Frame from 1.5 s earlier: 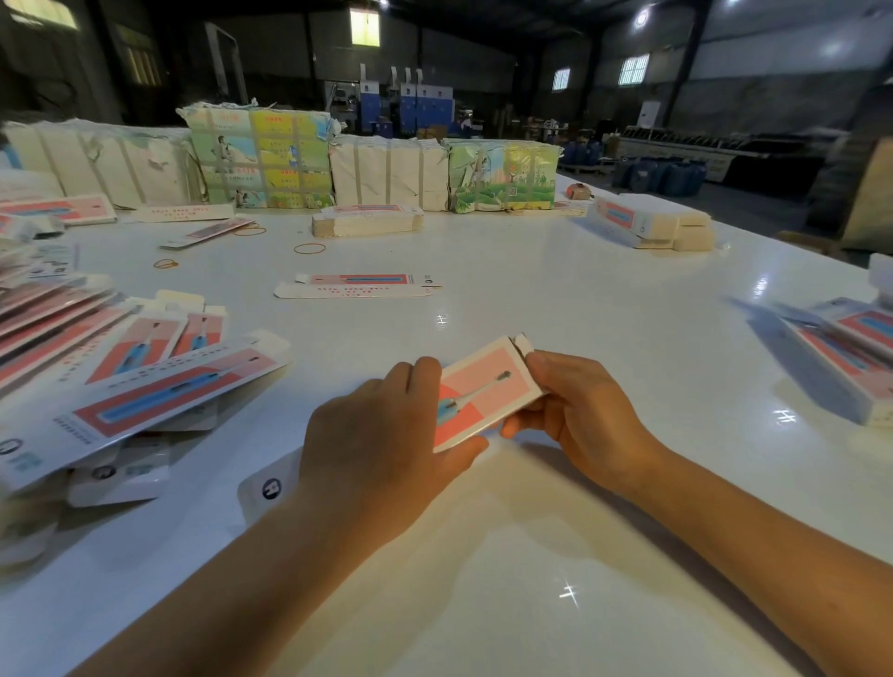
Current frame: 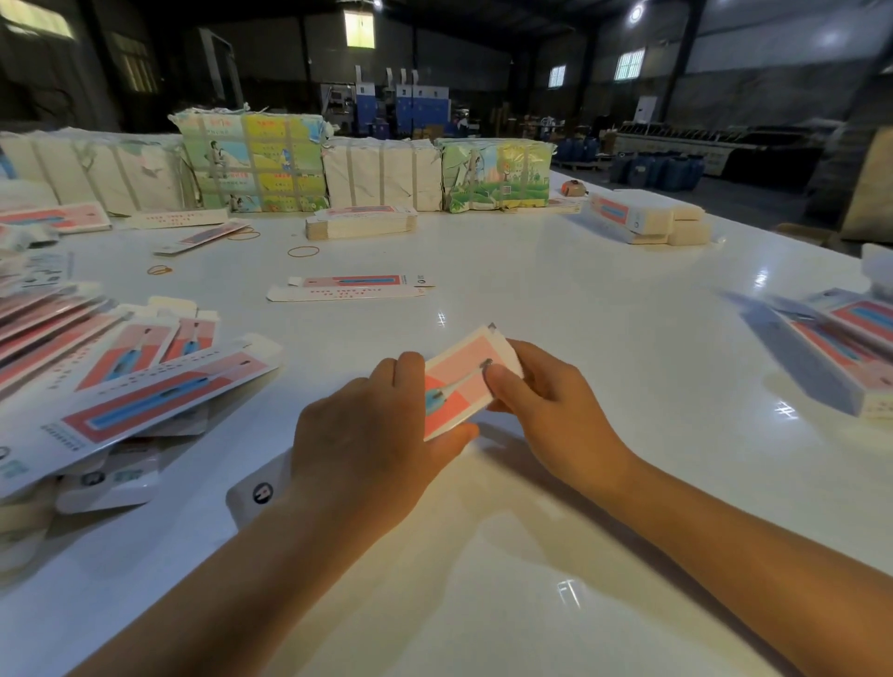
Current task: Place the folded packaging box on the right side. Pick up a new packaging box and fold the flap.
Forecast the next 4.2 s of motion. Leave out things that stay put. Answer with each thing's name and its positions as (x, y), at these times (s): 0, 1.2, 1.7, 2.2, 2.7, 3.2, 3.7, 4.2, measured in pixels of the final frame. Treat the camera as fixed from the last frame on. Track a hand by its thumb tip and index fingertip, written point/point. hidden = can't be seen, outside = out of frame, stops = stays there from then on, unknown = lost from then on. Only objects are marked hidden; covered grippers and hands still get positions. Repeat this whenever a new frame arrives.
pink and white toothbrush box: (398, 416) (382, 429) hidden hidden hidden hidden hidden hidden
pink and white toothbrush box: (137, 405) (137, 405) (137, 405) (137, 405) (137, 405) (88, 410) (133, 376) (379, 411)
left hand: (478, 418)/(416, 375) (414, 476)/(389, 408) unknown
right hand: (492, 360)/(469, 351) (474, 430)/(458, 358) unknown

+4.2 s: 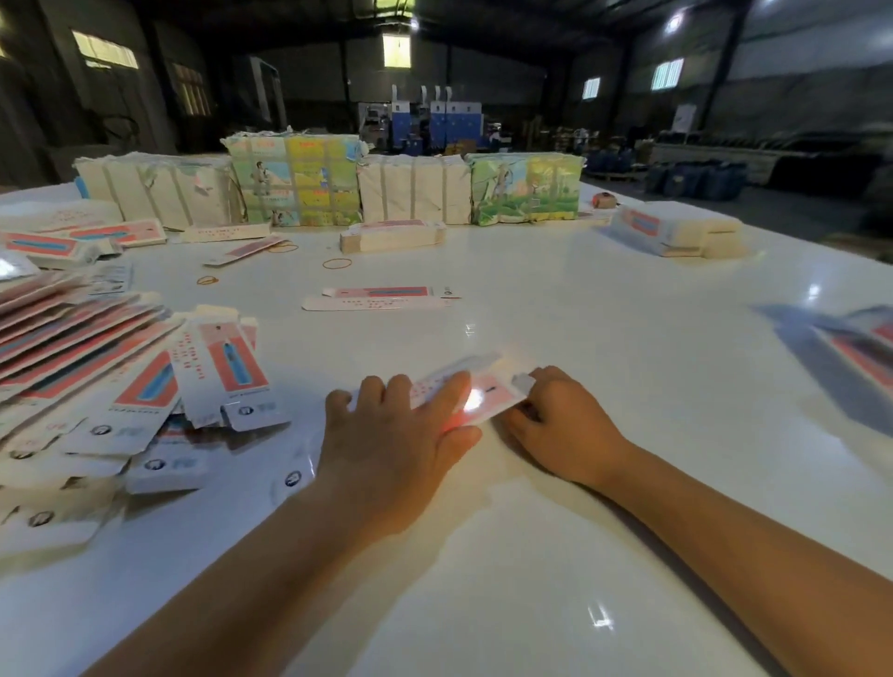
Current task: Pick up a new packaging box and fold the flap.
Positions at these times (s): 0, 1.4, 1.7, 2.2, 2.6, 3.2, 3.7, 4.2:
left hand: (474, 430)/(464, 360) (476, 449)/(449, 385) (474, 425)/(445, 365) (480, 436)/(453, 372) (484, 420)/(445, 356) (480, 429)/(449, 359) (488, 422)/(452, 361) (477, 411)/(437, 352)
right hand: (508, 404)/(511, 413) (505, 401)/(502, 403) (494, 381)/(520, 329) (503, 380)/(498, 374) (525, 346)/(492, 365) (537, 364)/(499, 355) (519, 365)/(496, 381) (512, 371)/(496, 362)

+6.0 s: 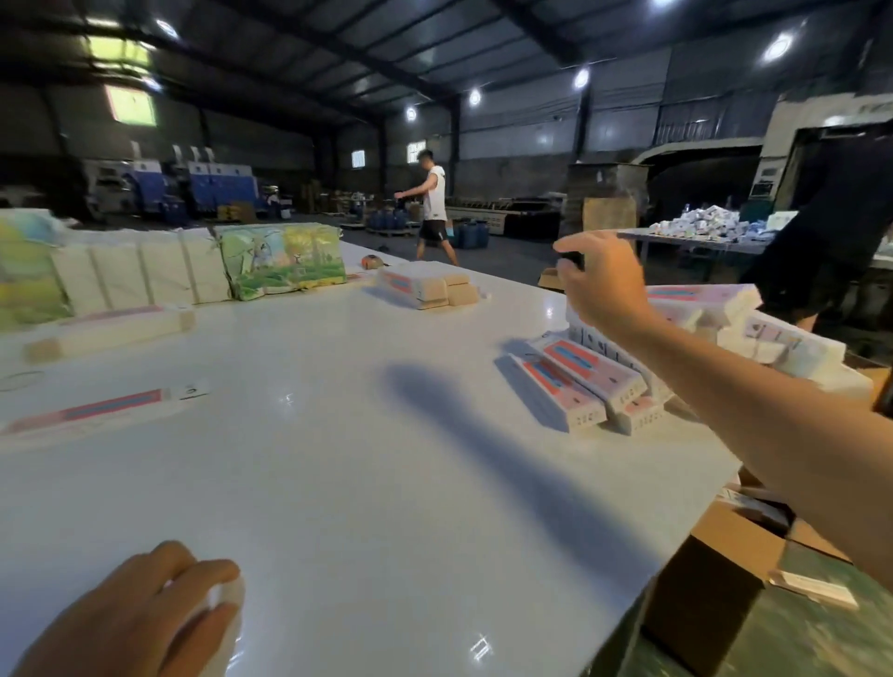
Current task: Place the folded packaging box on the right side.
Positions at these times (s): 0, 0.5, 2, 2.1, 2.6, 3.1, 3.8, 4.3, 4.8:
pink and white toothbrush box: outside outside (145, 495) (188, 535) (156, 529) (65, 563) (87, 581) (78, 589) (94, 599)
left hand: (241, 602)/(240, 578) (221, 591)/(232, 556) (95, 581)/(154, 485) (119, 625)/(185, 529) (100, 627)/(167, 528) (155, 545)/(95, 506) (181, 572)/(117, 523) (182, 575)/(129, 513) (209, 568)/(153, 519)
right hand: (569, 257)/(556, 246) (233, 518)/(241, 532) (278, 476)/(253, 497) (292, 473)/(277, 495) (286, 436)/(257, 456) (292, 425)/(274, 425) (262, 470)/(236, 436) (253, 472)/(223, 472) (235, 472)/(231, 499)

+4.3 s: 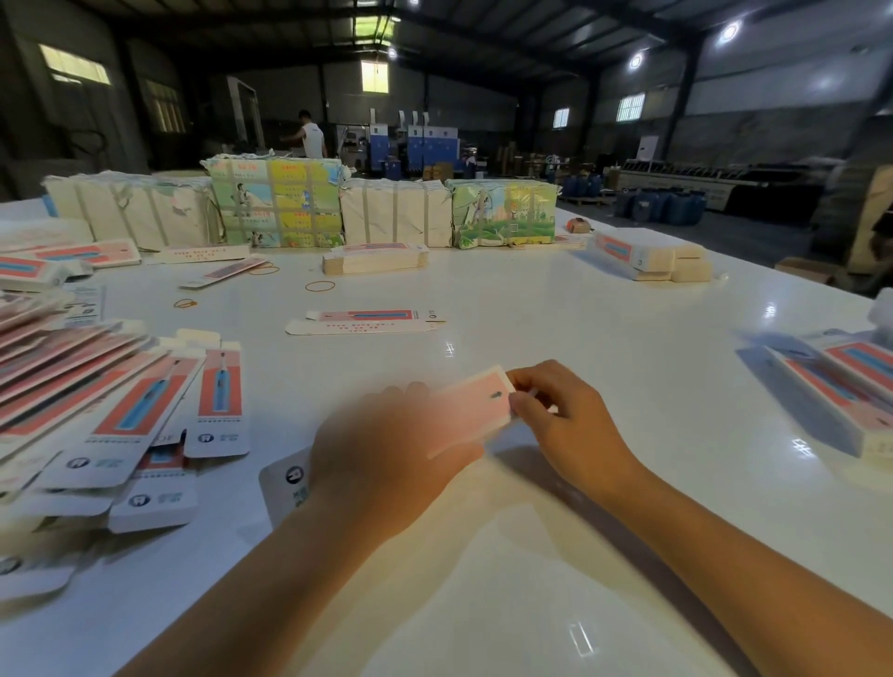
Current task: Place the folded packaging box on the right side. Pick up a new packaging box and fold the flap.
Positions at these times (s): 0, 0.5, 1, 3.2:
pink and white toothbrush box: (402, 434) (410, 446) (416, 438) outside
left hand: (477, 451)/(426, 393) (497, 453)/(442, 403) (490, 455)/(436, 394) (456, 486)/(439, 454)
right hand: (515, 390)/(494, 382) (504, 385)/(493, 407) (521, 390)/(487, 397) outside

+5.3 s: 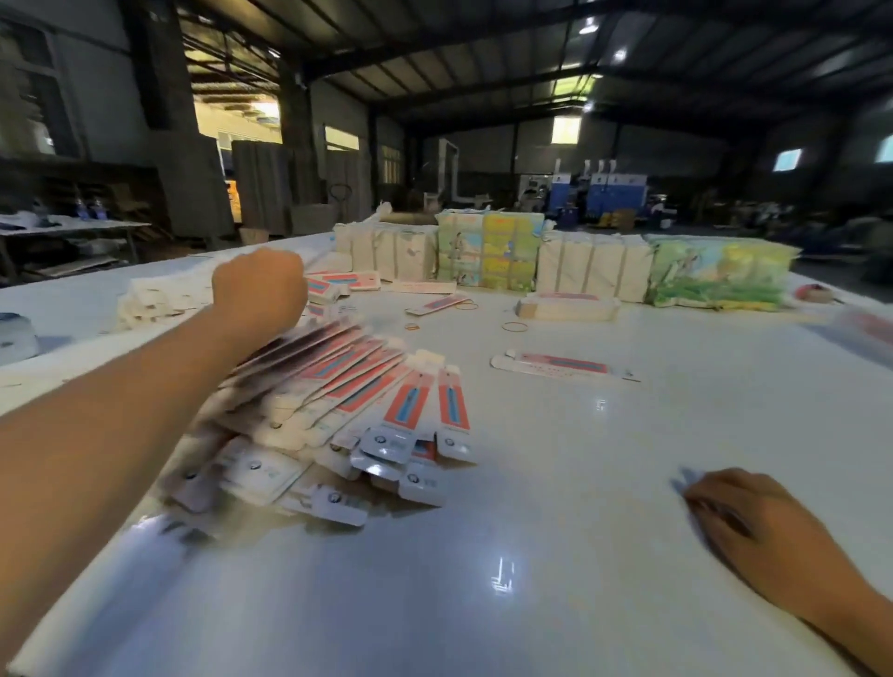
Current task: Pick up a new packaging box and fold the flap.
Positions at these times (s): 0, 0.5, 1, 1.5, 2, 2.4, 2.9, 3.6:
pink and white toothbrush box: (272, 293) (673, 484) (649, 471) (631, 458) (638, 481) (641, 487) (643, 493) (646, 485)
left hand: (281, 277)/(281, 282) (617, 509)/(630, 488) (649, 522)/(618, 453) (683, 494)/(612, 435) (698, 527)/(628, 474) (699, 538)/(630, 480) (722, 542)/(654, 457) (715, 526)/(642, 470)
right hand: (697, 518)/(680, 511) (720, 508)/(709, 506) (790, 497)/(758, 476) (787, 458)/(767, 459) (774, 463)/(779, 421) (760, 482)/(743, 481) (740, 463)/(734, 473) (785, 467)/(741, 474)

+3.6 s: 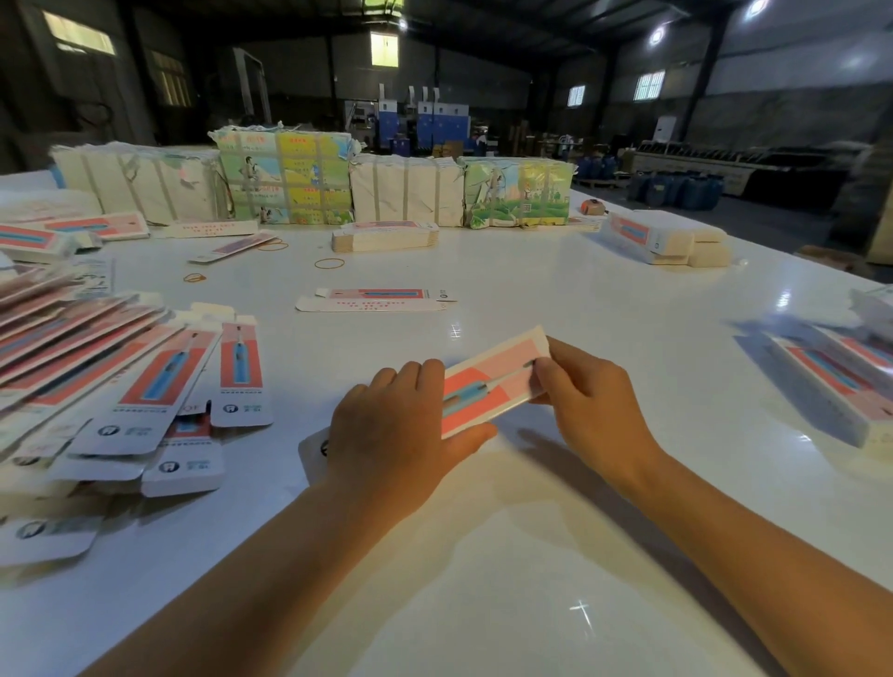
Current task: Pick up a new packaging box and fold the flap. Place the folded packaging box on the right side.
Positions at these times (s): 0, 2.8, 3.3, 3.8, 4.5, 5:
pink and white toothbrush box: hidden outside hidden hidden (468, 391) (447, 404)

